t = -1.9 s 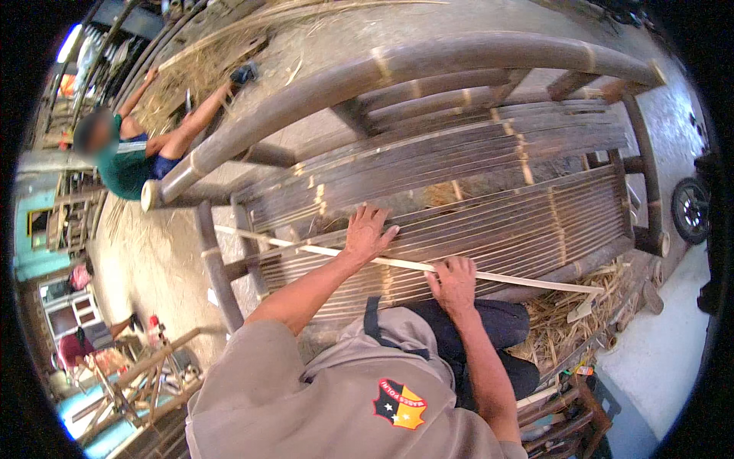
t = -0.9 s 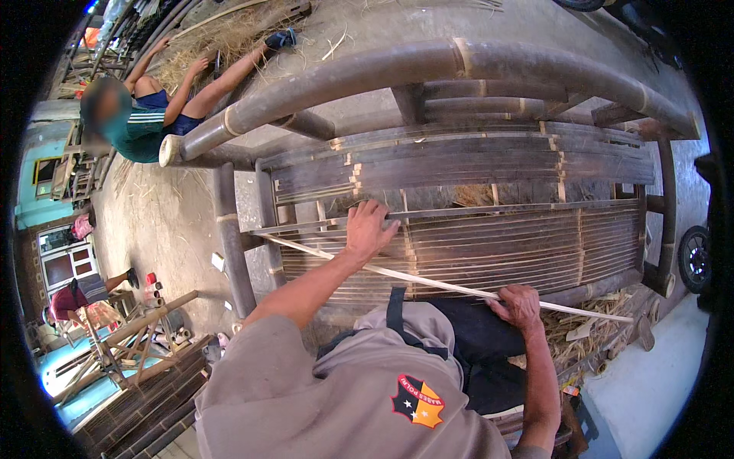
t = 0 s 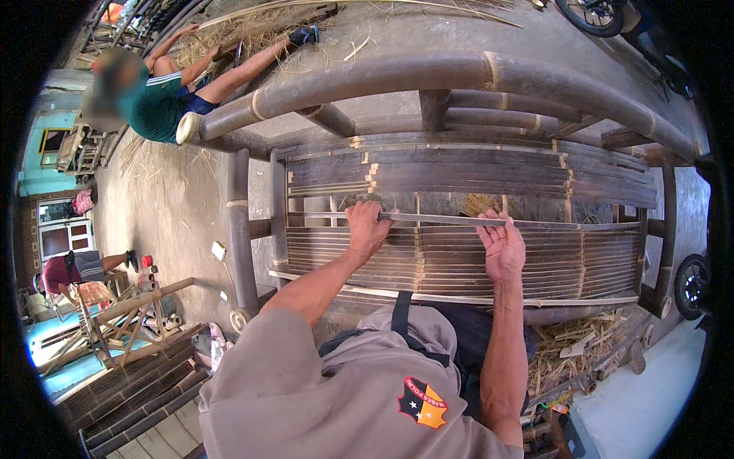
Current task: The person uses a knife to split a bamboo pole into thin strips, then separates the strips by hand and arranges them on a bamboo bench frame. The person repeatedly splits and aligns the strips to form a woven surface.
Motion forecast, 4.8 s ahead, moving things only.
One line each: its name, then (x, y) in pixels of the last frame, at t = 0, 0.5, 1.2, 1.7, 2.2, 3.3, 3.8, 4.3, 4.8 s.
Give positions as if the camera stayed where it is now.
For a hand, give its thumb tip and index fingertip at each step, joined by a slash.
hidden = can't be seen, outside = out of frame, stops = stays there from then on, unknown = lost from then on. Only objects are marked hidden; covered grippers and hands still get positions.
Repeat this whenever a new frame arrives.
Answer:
dark bamboo slat: (442, 219) (444, 232) (478, 223) (496, 222) (503, 218) (513, 221) (519, 223) (465, 225) (492, 225)
left hand: (390, 219)/(379, 218) (389, 233)/(378, 229) (417, 232)/(412, 216) (412, 230)/(409, 211) (402, 233)/(399, 205) (462, 238)/(454, 213) (469, 235)/(448, 228) (484, 237)/(477, 212) (478, 236)/(466, 223)
right hand: (509, 219)/(499, 213) (508, 229)/(497, 225) (510, 265)/(514, 262) (555, 232)/(574, 224) (585, 228)/(600, 216) (585, 230)/(604, 217) (590, 228)/(607, 217) stops

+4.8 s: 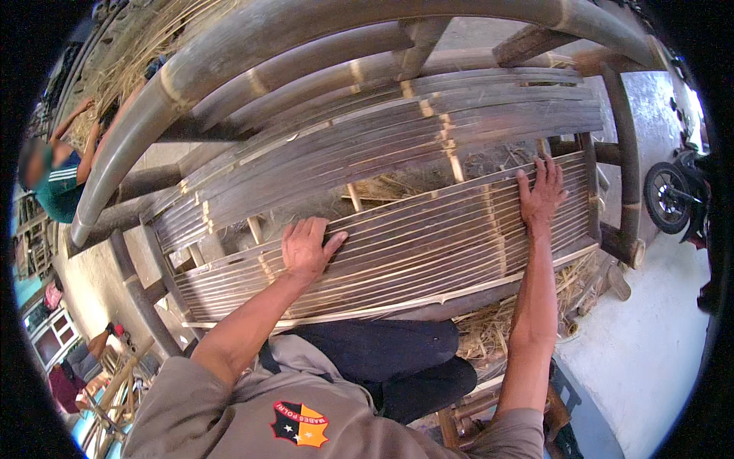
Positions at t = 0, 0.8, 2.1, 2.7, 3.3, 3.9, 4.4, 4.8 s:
dark bamboo slat: (361, 215) (392, 200) (369, 202) (310, 218) (319, 215) (320, 217) (332, 214) (339, 208)
left hand: (343, 236)/(326, 223) (337, 234)/(322, 219) (343, 222)/(328, 211) (325, 203)/(325, 206) (320, 219)/(325, 213) (322, 218)/(325, 212) (335, 218)/(329, 215) (338, 212)/(332, 206)
right hand: (520, 174)/(538, 159) (518, 172)/(537, 159) (417, 278)/(416, 290) (410, 306)/(415, 305) (407, 311)/(416, 310) (407, 311)/(414, 310) stops

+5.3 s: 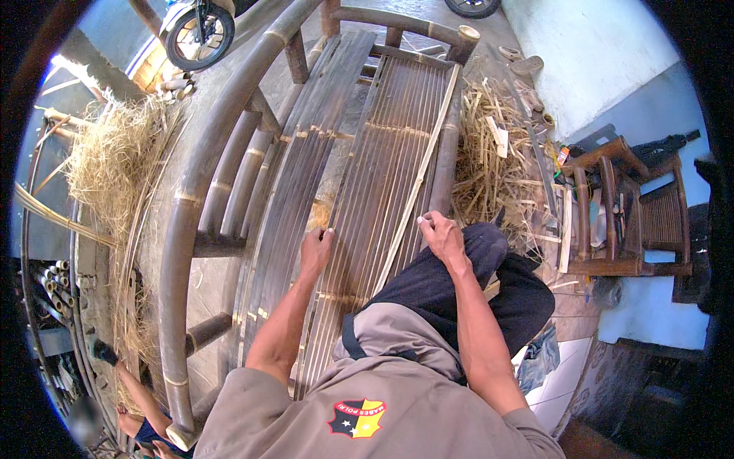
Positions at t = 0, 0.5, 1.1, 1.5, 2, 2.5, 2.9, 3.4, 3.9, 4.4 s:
dark bamboo slat: (329, 229) (328, 230) (334, 239) (329, 242) (327, 245) (327, 245) (327, 245) (326, 246) (327, 247) (323, 238)
left hand: (331, 230)/(327, 237) (330, 231)/(327, 237) (337, 227)/(338, 235) (330, 242)/(331, 242) (327, 246)/(327, 247) (328, 244)/(327, 253) (327, 245)/(326, 252) (326, 244)/(324, 254) (327, 244)/(328, 252) (320, 244)/(323, 251)

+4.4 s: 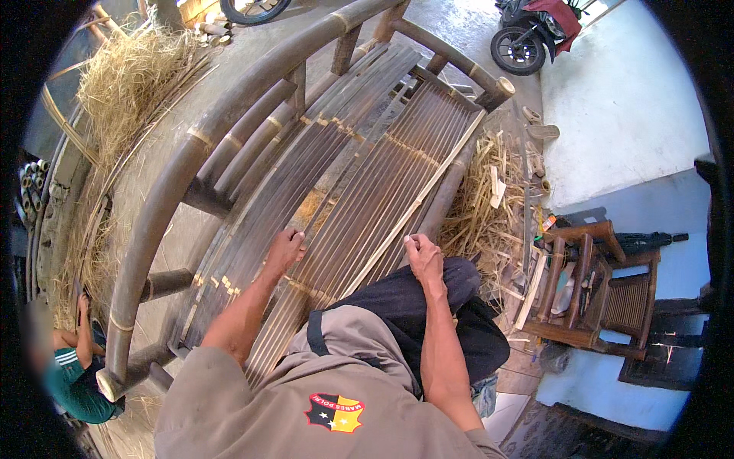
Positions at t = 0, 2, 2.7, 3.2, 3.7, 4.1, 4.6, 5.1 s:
dark bamboo slat: (307, 227) (312, 213) (325, 210) (327, 208) (322, 216) (321, 217) (316, 223) (315, 220)
left hand: (303, 232)/(303, 241) (314, 232)/(308, 228) (326, 209)/(322, 210) (328, 209)/(323, 213) (323, 210)/(322, 221) (321, 213)/(322, 218) (317, 227)/(311, 223) (328, 237)/(317, 232)

